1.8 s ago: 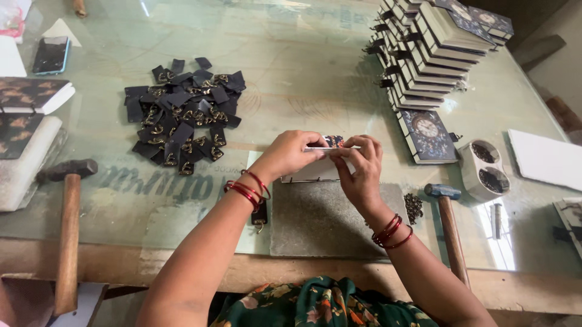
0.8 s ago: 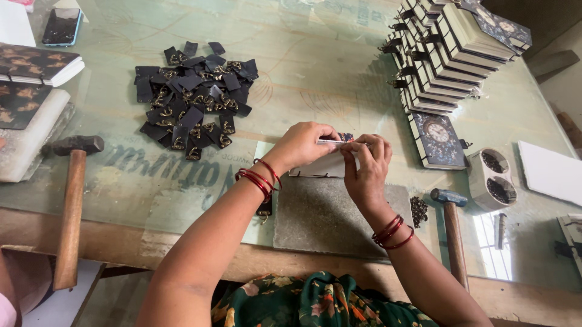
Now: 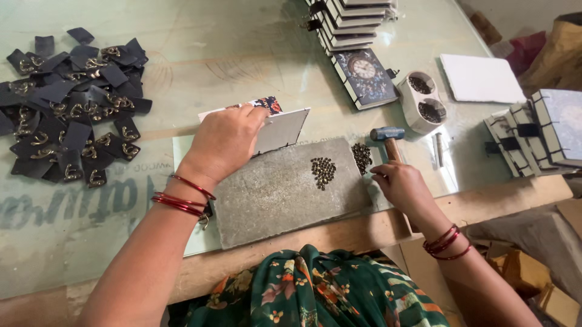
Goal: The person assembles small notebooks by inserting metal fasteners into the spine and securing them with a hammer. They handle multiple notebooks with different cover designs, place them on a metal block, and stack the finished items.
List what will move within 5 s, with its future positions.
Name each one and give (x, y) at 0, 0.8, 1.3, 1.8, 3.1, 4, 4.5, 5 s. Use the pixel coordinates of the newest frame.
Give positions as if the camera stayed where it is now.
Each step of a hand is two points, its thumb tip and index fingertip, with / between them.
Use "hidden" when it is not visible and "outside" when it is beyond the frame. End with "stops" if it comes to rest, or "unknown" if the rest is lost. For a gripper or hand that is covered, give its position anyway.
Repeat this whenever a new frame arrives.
pink butterfly collage notebook: (268, 127) (258, 131) (267, 128) (268, 127) (248, 124) (251, 147) (252, 143) (247, 144)
black leather tab with brass clasp: (206, 215) (206, 215) (206, 215) (206, 215) (206, 215) (206, 215) (200, 207) (292, 192)
left hand: (262, 125)/(260, 121) (261, 122)/(264, 113) (260, 122)/(265, 113) (261, 122)/(269, 114) (264, 130)/(272, 123) (271, 226)/(265, 204) (274, 225)/(267, 198) (277, 218)/(264, 192)
right hand: (373, 175)/(372, 170) (287, 131)/(288, 124) (327, 141)/(329, 138) (346, 148)/(349, 145) (281, 131)/(287, 113) (298, 218)/(280, 199) (197, 193)/(191, 193) (306, 181)/(306, 175)

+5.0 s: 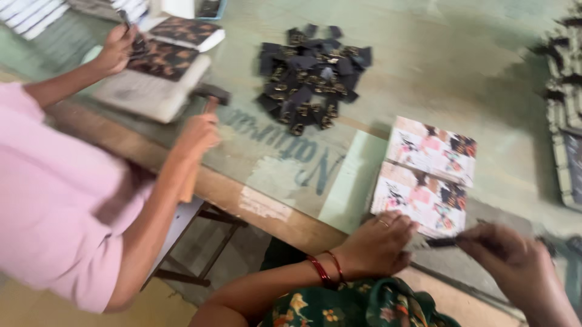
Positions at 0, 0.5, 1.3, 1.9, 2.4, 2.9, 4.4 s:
black leather tab with brass clasp: (441, 243) (407, 243) (406, 247) (406, 250) (404, 240) stops
left hand: (411, 255)/(413, 224) (391, 246)/(403, 224) (397, 254)/(412, 224) (397, 254)/(416, 226) (389, 260)/(412, 248) (387, 253)/(406, 247) (383, 253)/(406, 247)
right hand: (460, 243)/(462, 237) (423, 236)/(423, 234) (501, 257)/(502, 251) (503, 253)/(504, 247) (500, 253)/(502, 246) (416, 233)/(416, 229) (504, 260)/(503, 254)

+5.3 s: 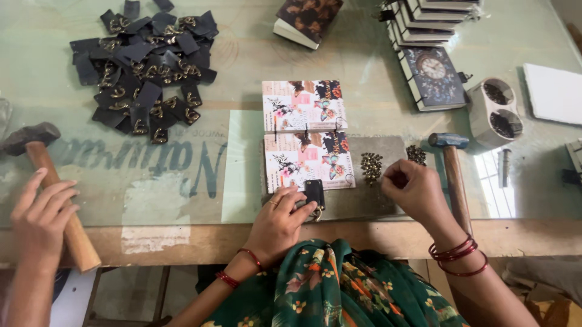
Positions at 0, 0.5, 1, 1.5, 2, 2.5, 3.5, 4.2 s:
blue-headed hammer with wooden handle: (457, 180) (457, 180) (457, 180) (457, 180) (459, 172) (359, 193) (374, 188) (404, 182)
left hand: (299, 217)/(312, 203) (302, 218)/(313, 204) (301, 221)/(314, 205) (298, 219)/(312, 205) (303, 218)/(313, 204) (308, 221)/(312, 206) (310, 220)/(313, 206) (318, 218)/(312, 185)
right hand: (381, 181)/(385, 176) (326, 183)/(325, 177) (322, 184)/(321, 180) (317, 182)/(320, 173) (458, 195)/(474, 171) (377, 225)/(374, 191) (381, 218)/(379, 185) (407, 211)/(409, 184)

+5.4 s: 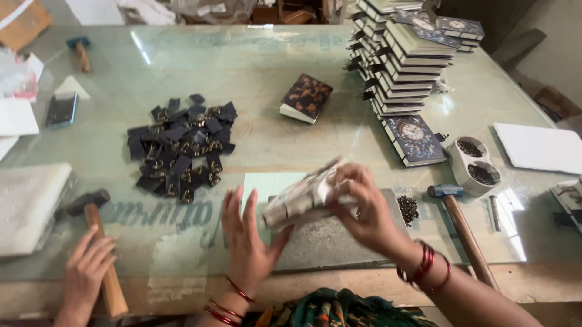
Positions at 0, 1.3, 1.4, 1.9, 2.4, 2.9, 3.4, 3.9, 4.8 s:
pink butterfly collage notebook: (305, 195) (356, 173) (397, 146) (418, 136) (413, 133) (417, 138) stops
dark brown portrait-print notebook: (306, 98) (306, 98) (306, 98) (306, 98) (306, 98) (310, 94) (328, 101) (314, 126) (303, 189)
black leather tab with brass clasp: hidden (364, 172) (372, 166) (402, 142) (397, 141) stops
left hand: (291, 230)/(259, 196) (259, 250)/(258, 239) (257, 255)/(255, 242) (262, 261)/(261, 245) (265, 261)/(266, 250) (269, 264)/(269, 254) (274, 256)/(273, 245) (277, 134)/(289, 131) (301, 231)/(311, 218)
right hand: (325, 211)/(333, 203) (393, 199)/(388, 184) (425, 172)/(426, 152) (425, 162)/(420, 154) (417, 166)/(406, 144) (279, 110)/(287, 84) (342, 94)/(346, 93) (344, 150)/(339, 140) (433, 208)/(430, 204)

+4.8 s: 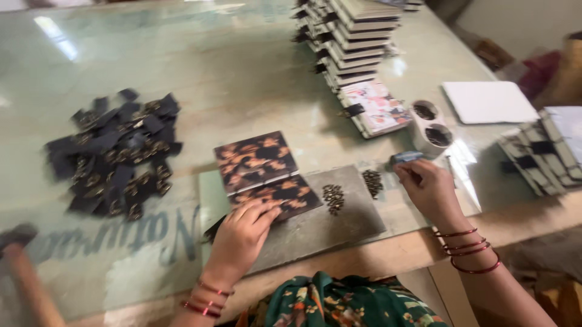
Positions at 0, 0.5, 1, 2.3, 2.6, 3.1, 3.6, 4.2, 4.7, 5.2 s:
dark brown portrait-print notebook: (265, 180) (268, 180) (270, 165) (265, 164) (265, 162) (272, 163) (276, 163) (269, 166) (262, 170) (263, 170)
left hand: (269, 225)/(277, 210) (272, 230)/(279, 216) (266, 168)/(262, 161) (262, 163)/(263, 153) (260, 168)/(260, 158) (272, 178)/(274, 167) (273, 172)/(272, 165) (267, 157)/(272, 145) (270, 154)/(274, 144) (272, 154)/(274, 144)
right hand: (396, 177)/(393, 172) (382, 192)/(386, 189) (346, 173)/(342, 164) (270, 162)/(280, 158) (269, 168)/(275, 162) (355, 174)/(357, 171) (380, 202)/(379, 197) (292, 162)/(291, 159) (282, 156)/(279, 151) (282, 153)/(284, 149)

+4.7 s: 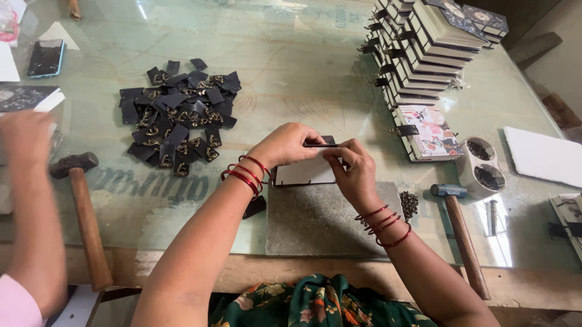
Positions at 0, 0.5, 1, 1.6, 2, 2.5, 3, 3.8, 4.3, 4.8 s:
black leather tab with brass clasp: (256, 206) (256, 206) (256, 206) (256, 206) (256, 206) (256, 206) (253, 198) (356, 230) (342, 239) (319, 232)
left hand: (317, 153)/(322, 144) (318, 153)/(322, 144) (321, 151)/(325, 141) (326, 179)/(331, 170) (315, 226)/(313, 220) (315, 249)/(314, 232) (320, 238)/(316, 223) (325, 239)/(318, 216) (305, 238)/(310, 220) (304, 241)/(311, 217)
right hand: (328, 157)/(327, 152) (329, 154)/(332, 152) (330, 154)/(332, 152) (343, 175)/(344, 169) (335, 222)/(328, 205) (308, 214)/(300, 205) (259, 198)/(252, 191) (364, 220)/(363, 214) (341, 227)/(341, 221) (323, 220)/(326, 216)

